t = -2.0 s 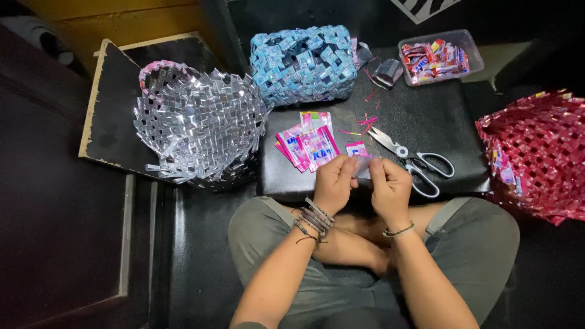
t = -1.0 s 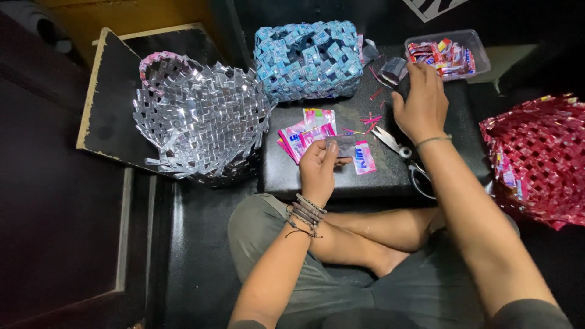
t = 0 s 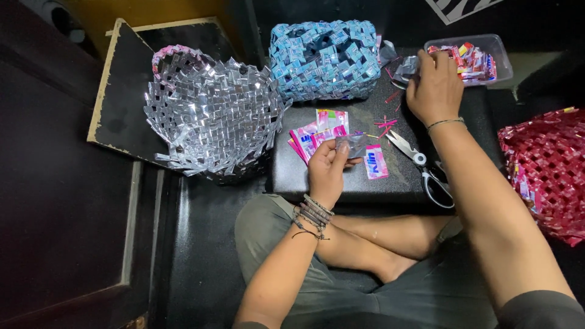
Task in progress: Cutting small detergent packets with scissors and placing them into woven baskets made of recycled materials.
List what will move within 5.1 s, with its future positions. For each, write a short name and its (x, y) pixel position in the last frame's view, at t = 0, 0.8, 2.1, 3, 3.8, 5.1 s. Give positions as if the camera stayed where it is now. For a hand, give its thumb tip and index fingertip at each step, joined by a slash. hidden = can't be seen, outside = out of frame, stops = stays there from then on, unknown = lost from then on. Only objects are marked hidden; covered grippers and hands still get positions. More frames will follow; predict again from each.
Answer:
silver foil wrapper piece: (352, 146) (354, 148) (357, 147) (311, 158) (306, 119) hidden
folded silver foil wrappers: (406, 69) (397, 73) (362, 146) (309, 161) (301, 123) hidden
flat silver woven panel: (220, 119) (220, 119) (220, 119) (220, 119) (218, 119) (146, 181)
left hand: (345, 149)/(347, 144) (347, 148)/(348, 144) (343, 149)/(351, 141) (287, 179)/(264, 163) (231, 163)/(228, 146) (140, 215)/(146, 212)
right hand: (415, 81)/(422, 53) (411, 83)/(406, 67) (366, 142)/(374, 136) (306, 158)/(302, 151) (311, 119)/(304, 113) (235, 114)/(232, 110)

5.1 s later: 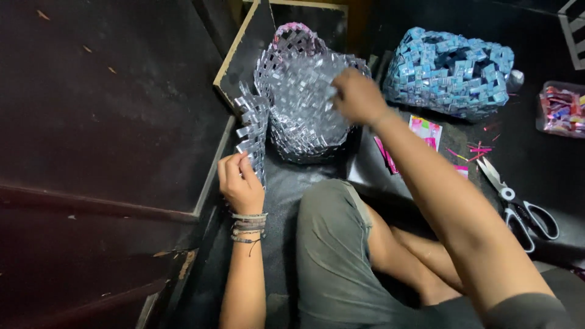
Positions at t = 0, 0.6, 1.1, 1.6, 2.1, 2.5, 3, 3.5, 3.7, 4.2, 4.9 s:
silver foil wrapper piece: hidden hidden (415, 64) (440, 110) (462, 150) (459, 154) outside outside outside outside hidden
folded silver foil wrappers: hidden hidden (415, 64) (440, 110) (462, 150) (459, 154) outside outside outside outside hidden
flat silver woven panel: (253, 128) (260, 128) (264, 138) (271, 194) stops
unfinished silver woven basket: (309, 91) (300, 109) (351, 65) (362, 138) (382, 181) (388, 184) (544, 179) outside outside outside outside
left hand: (244, 155)/(247, 154) (262, 153)/(261, 152) (269, 180)/(263, 167) (288, 145)/(288, 135) (297, 150)/(336, 130) (329, 158)/(336, 123) (448, 155)/(442, 127) outside/(581, 118) outside/(572, 110) (516, 133)/(521, 121) (395, 122)/(401, 117)
right hand: (337, 96)/(335, 92) (324, 138)/(321, 139) (414, 71)/(409, 61) (416, 186)/(411, 183) (470, 150)/(468, 149) (467, 162)/(459, 159) outside outside outside outside (509, 178)/(514, 160)

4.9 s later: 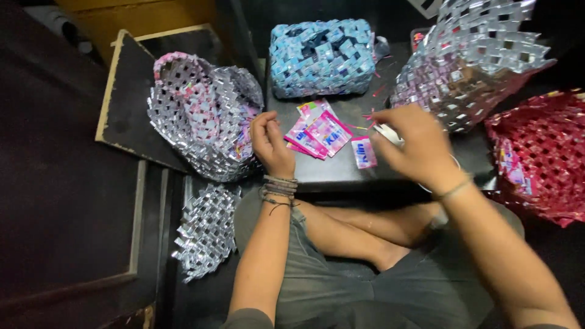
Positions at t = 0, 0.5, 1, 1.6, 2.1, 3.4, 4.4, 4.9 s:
small pink detergent packet: (364, 153) (364, 153) (364, 153) (364, 153) (352, 147) (355, 153) (346, 155) (346, 153)
wide pink Klin packet: (328, 133) (322, 131) (338, 121) (316, 123) (304, 117) (315, 128) stops
left hand: (272, 123)/(278, 116) (290, 124)/(297, 125) (303, 124)/(303, 119) (313, 134)/(315, 148) (302, 130)/(307, 138) (345, 151)/(344, 139) (344, 146)/(336, 163) (342, 148)/(336, 170)
right hand: (380, 136)/(376, 120) (335, 142)/(342, 122) (344, 126)/(349, 128) (372, 136)/(363, 139) (348, 162)/(356, 149) (353, 158)/(350, 152) (355, 150)/(353, 161) (349, 151)/(350, 159)

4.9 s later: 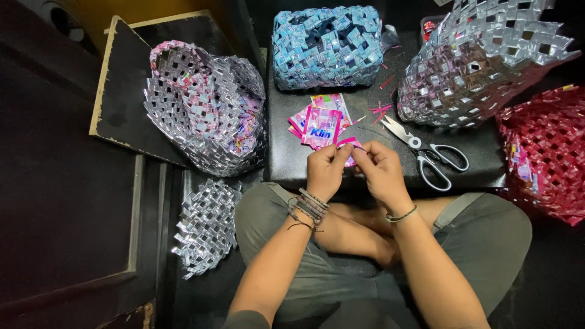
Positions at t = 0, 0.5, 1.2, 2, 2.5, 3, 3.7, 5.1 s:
small pink detergent packet: (349, 152) (354, 152) (363, 147) (339, 162) (342, 141) (343, 156) (348, 164) (344, 162)
scissors: (420, 149) (420, 149) (420, 149) (420, 149) (416, 152) (400, 178) (392, 185) (397, 166)
left hand: (347, 147)/(340, 169) (346, 150)/(350, 163) (338, 144)/(341, 144) (344, 157)/(355, 150) (344, 147)/(359, 145) (348, 161)/(356, 173) (355, 171)/(360, 179) (351, 166)/(356, 173)
right hand: (354, 151)/(355, 158) (359, 151)/(363, 150) (364, 154)/(359, 162) (344, 188)/(336, 180) (430, 175)/(432, 148) (404, 215)/(399, 171) (399, 224)/(392, 182) (399, 193)/(405, 164)

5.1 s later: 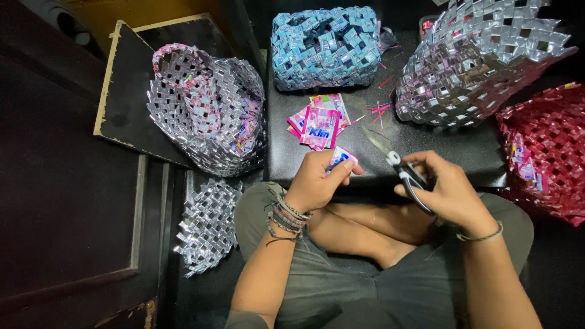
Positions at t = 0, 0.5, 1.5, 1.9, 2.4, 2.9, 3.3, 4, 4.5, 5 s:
small pink detergent packet: (343, 162) (351, 158) (356, 168) (354, 170) (350, 167) (356, 168) (356, 175) (360, 178) (361, 179) (350, 167)
scissors: (399, 165) (394, 152) (396, 153) (396, 153) (394, 155) (412, 171) (406, 193) (403, 192) (404, 193) (403, 175)
left hand: (350, 165)/(356, 173) (350, 163)/(362, 154) (350, 162)/(347, 127) (359, 171)/(372, 168) (352, 168)/(362, 173) (359, 179)/(372, 182) (359, 185)/(370, 190) (363, 188)/(375, 195) (363, 188)/(375, 195) (352, 174)/(364, 178)
right hand: (401, 192)/(407, 163) (389, 168)/(386, 155) (361, 174)/(362, 170) (362, 185)/(361, 184) (420, 180)/(419, 152) (425, 198)/(413, 164) (421, 232)/(405, 192) (418, 230)/(405, 194) (418, 224)/(404, 195) (409, 199)/(407, 176)

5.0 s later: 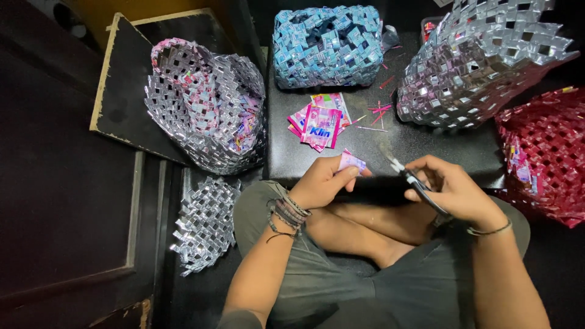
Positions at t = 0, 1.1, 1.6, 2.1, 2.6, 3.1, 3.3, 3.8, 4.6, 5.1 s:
small pink detergent packet: (352, 164) (344, 152) (352, 154) (347, 158) (353, 159) (351, 157) (358, 163) (353, 182) (358, 143) (357, 134)
scissors: (405, 174) (403, 142) stops
left hand: (354, 171)/(366, 175) (361, 180)/(355, 136) (344, 160)/(343, 164) (339, 157)/(341, 153) (350, 162)/(353, 163) (344, 156)/(348, 151) (350, 162)/(354, 156) (343, 168)/(350, 177) (345, 132)/(345, 147) (353, 141)/(350, 147)
right hand: (410, 198)/(408, 175) (351, 161)/(354, 145) (353, 161)/(354, 173) (346, 172)/(352, 147) (364, 164)/(358, 156) (358, 162)/(358, 158) (368, 158)/(377, 149) (367, 180)/(362, 157) (377, 150)/(380, 116) (363, 146)/(371, 121)

